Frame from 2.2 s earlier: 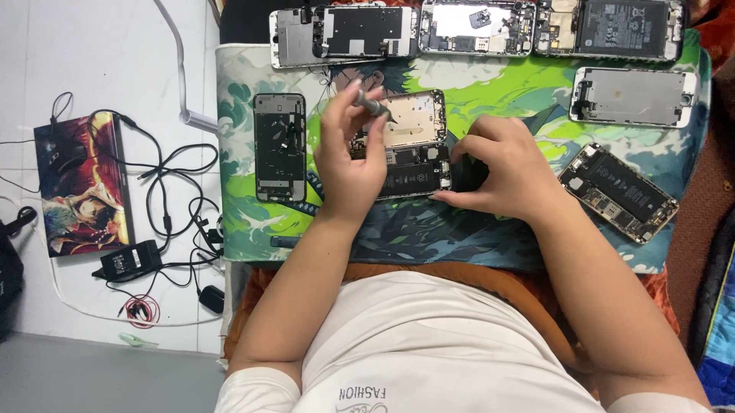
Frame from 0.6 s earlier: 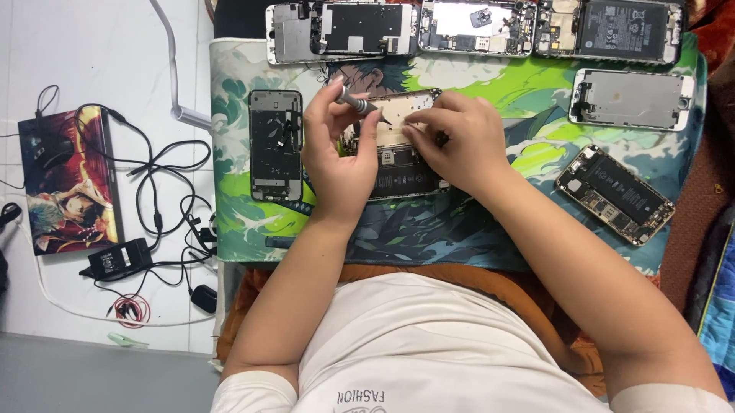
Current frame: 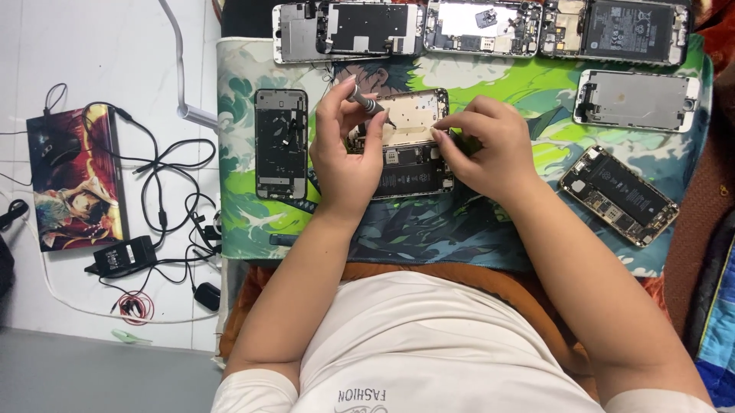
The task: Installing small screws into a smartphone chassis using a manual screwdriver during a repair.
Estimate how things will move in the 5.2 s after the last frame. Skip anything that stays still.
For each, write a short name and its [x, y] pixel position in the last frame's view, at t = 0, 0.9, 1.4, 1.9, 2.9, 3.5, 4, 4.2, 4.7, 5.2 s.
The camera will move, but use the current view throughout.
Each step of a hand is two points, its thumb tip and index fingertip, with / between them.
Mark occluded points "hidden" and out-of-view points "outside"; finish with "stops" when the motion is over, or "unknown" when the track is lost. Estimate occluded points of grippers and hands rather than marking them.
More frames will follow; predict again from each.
small grey precision screwdriver: [369, 104] [371, 105] [372, 106] [367, 106] [392, 119] [440, 164] [442, 165] [446, 170] hidden hidden
left hand: [382, 114]/[348, 80] [387, 122]/[346, 83] [389, 122]/[350, 85] [386, 118]/[340, 83] [405, 131]/[375, 92] [446, 175]/[442, 143] [446, 175]/[449, 145] [450, 177]/[458, 151] [464, 182]/[472, 186] [462, 190]/[477, 194]
right hand: [439, 130]/[438, 126] [412, 133]/[414, 127] [412, 134]/[417, 134] [411, 135]/[414, 127] [423, 159]/[433, 137] [432, 196]/[458, 154] [432, 195]/[462, 165] [431, 190]/[463, 165] [437, 183]/[468, 169] [435, 185]/[466, 165]

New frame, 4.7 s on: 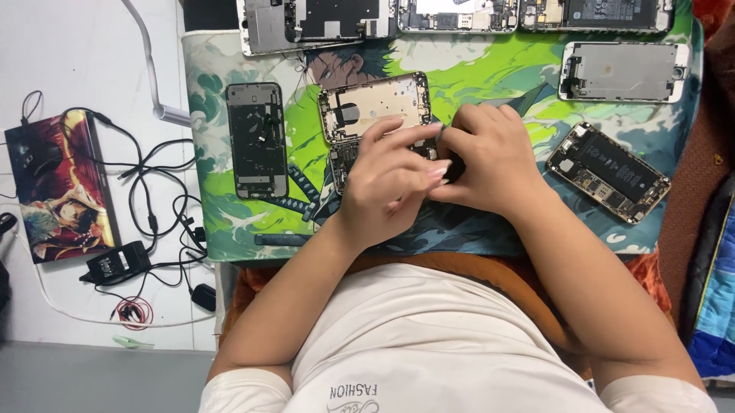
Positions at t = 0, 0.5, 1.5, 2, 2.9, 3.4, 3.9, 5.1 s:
small grey precision screwdriver: hidden hidden [365, 101] [377, 111] [385, 116] stops
left hand: [442, 173]/[450, 178] [442, 182]/[455, 185] [376, 116]/[351, 76] [395, 127]/[347, 84] [403, 134]/[361, 89] stops
right hand: [422, 174]/[452, 158] [419, 176]/[450, 153] [415, 181]/[448, 160] [422, 140]/[422, 134] stops

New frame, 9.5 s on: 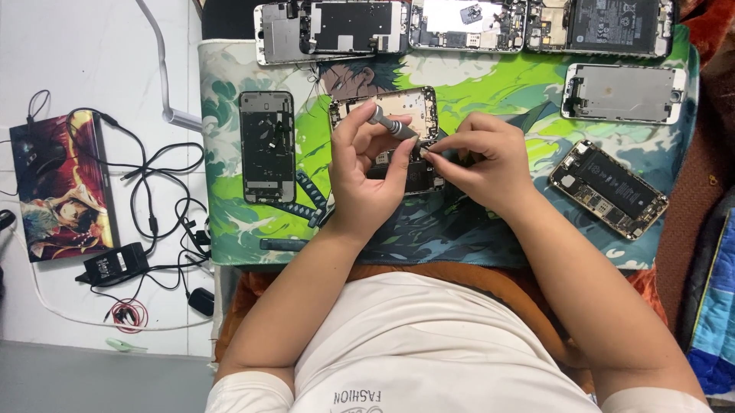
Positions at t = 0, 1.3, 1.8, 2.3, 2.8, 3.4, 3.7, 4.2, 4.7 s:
small grey precision screwdriver: [394, 126] [340, 121] [350, 124] [367, 130] [397, 134] [414, 143] [424, 149] hidden hidden
left hand: [411, 144]/[370, 103] [358, 132]/[308, 98] [365, 136]/[322, 102] [382, 144]/[348, 109] [407, 149]/[386, 112] [419, 157]/[407, 121] [427, 161]/[427, 129] [445, 157]/[452, 154] [443, 160]/[454, 155]
right hand: [431, 150]/[434, 145] [431, 190]/[448, 157] [430, 189]/[447, 158] [431, 189]/[447, 159] [431, 190]/[448, 158] [432, 190]/[446, 158] [433, 190]/[447, 158] [433, 188]/[452, 157] [432, 188]/[454, 157]

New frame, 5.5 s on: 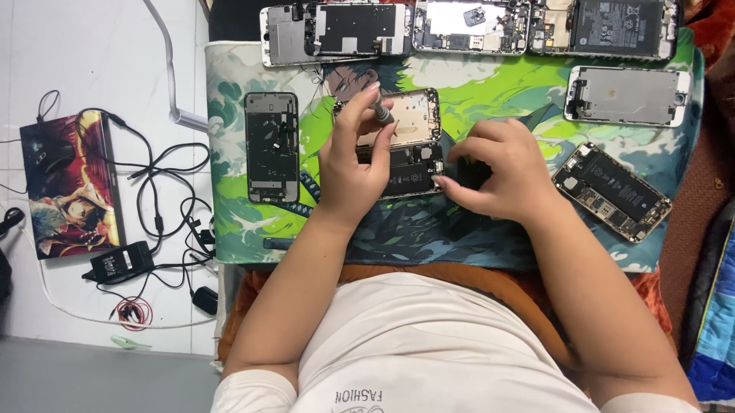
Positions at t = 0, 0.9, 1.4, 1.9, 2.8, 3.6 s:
small grey precision screwdriver: [382, 112] [399, 120] stops
left hand: [391, 125]/[372, 85] [414, 138]/[381, 95] [413, 141]/[378, 99] stops
right hand: [436, 177]/[450, 160] [432, 149]/[431, 147] stops

